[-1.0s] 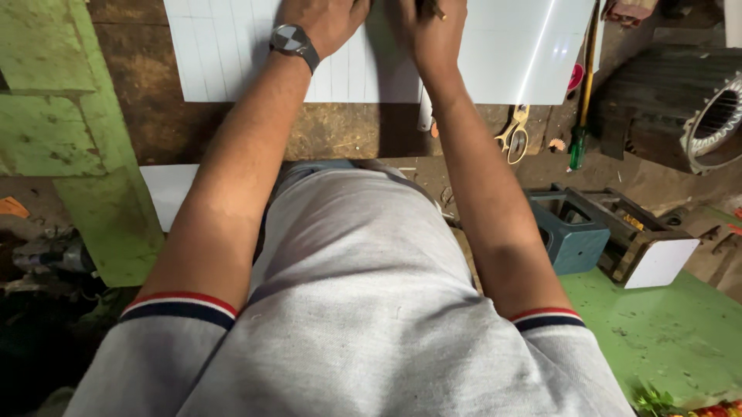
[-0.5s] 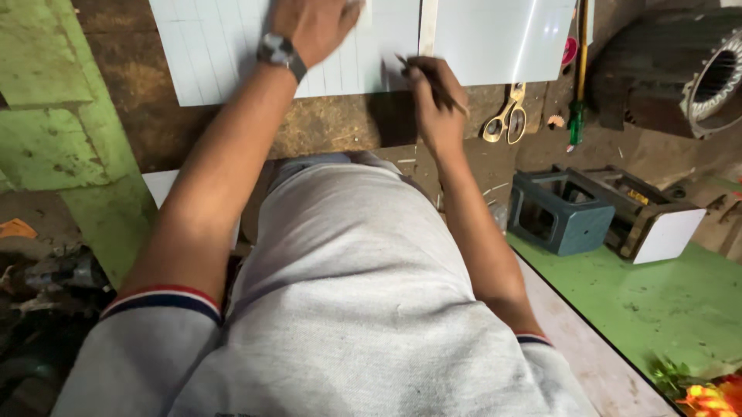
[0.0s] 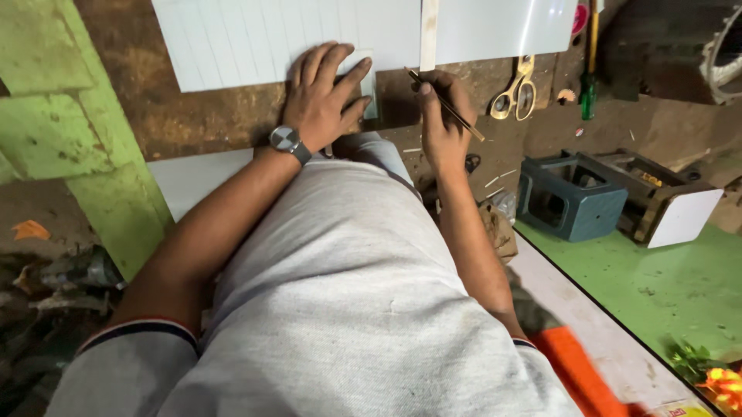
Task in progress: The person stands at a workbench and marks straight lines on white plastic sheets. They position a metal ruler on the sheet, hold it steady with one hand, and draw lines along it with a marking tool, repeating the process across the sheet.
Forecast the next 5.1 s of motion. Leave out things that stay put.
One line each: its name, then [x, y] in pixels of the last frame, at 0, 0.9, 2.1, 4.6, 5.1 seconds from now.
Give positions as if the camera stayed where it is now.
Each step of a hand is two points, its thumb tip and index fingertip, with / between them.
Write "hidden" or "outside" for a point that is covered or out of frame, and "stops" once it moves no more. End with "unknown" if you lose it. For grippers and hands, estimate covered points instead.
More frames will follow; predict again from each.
metal ruler: [429, 32] [429, 32] [429, 32] [382, 59] [373, 43]
thin wooden pencil: [446, 105] [402, 95] [402, 57] [409, 57] [405, 66]
left hand: [364, 101]/[366, 63] [359, 102]/[369, 60] [319, 12]/outside unknown
right hand: [427, 88]/[426, 79] [387, 76]/[389, 67] [381, 55]/[391, 36] [374, 85]/[402, 41] [388, 59]/[384, 41]

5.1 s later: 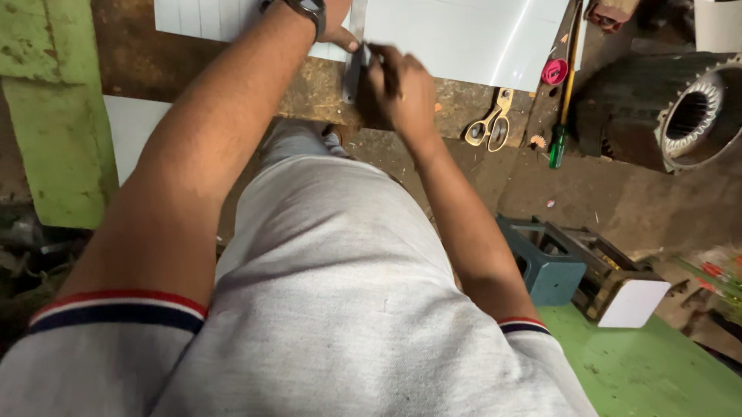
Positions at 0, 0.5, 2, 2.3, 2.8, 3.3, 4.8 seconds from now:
metal ruler: [357, 34] [358, 34] [406, 63] [405, 65] [400, 77] stops
thin wooden pencil: [390, 74] hidden [419, 105] [414, 107] [416, 46] outside [416, 124]
small white plastic strip: hidden hidden outside outside outside outside [368, 76]
right hand: [374, 63]/[374, 46] outside [410, 86]/[415, 66] [408, 89]/[411, 74] [409, 27]/[413, 17] outside [400, 110]/[400, 99]

